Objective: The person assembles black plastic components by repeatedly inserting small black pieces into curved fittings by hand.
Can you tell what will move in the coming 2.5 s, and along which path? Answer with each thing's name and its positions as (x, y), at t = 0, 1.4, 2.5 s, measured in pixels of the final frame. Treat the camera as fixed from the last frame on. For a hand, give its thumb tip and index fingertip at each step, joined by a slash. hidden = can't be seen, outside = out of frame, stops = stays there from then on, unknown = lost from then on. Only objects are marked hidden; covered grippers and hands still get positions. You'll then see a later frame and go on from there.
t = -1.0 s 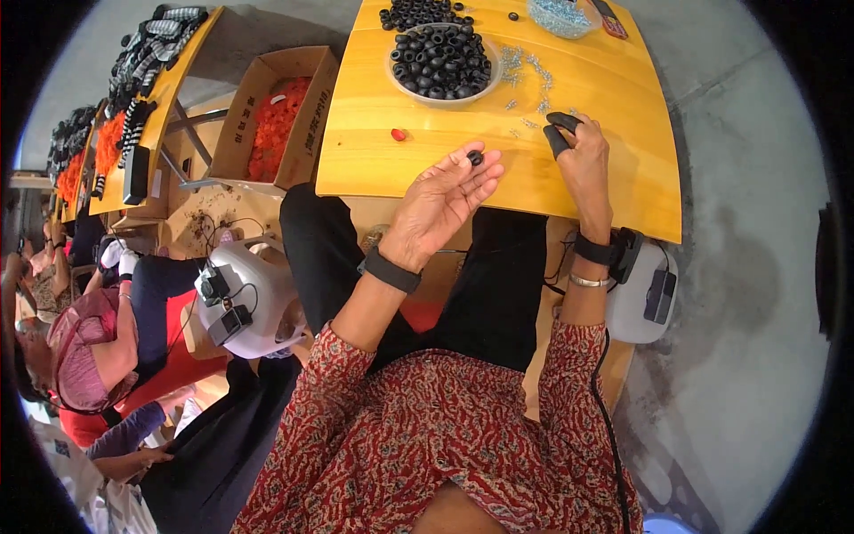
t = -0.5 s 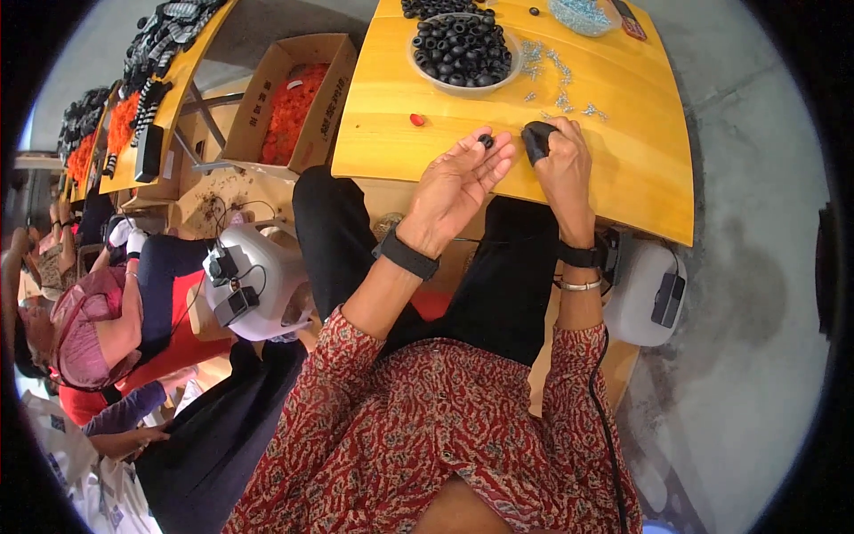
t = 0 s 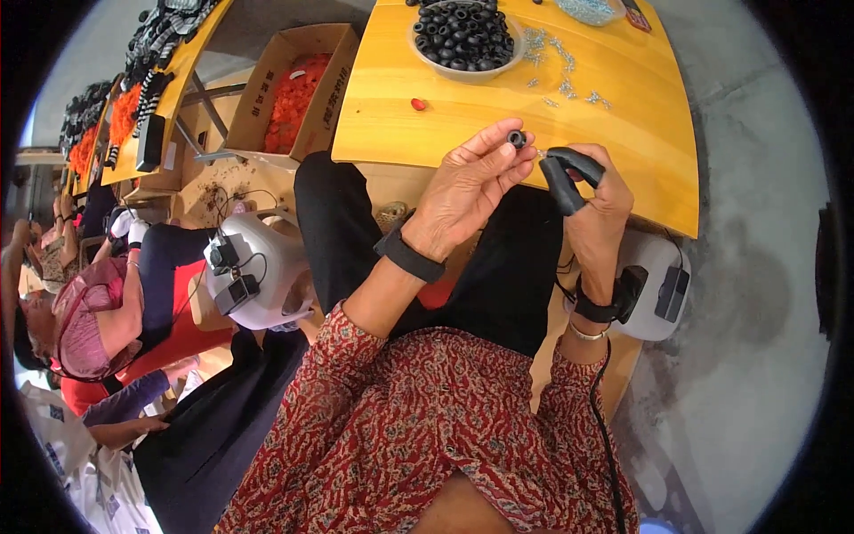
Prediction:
small black plastic fitting: (516, 139) (533, 181) (522, 174)
tiny silver metal insert: (540, 154) (534, 188) hidden
left hand: (507, 147)/(517, 126) (520, 185)/(538, 167) (511, 170)/(524, 164)
right hand: (550, 168)/(562, 155) (540, 188)/(555, 168) (531, 183)/(538, 168)

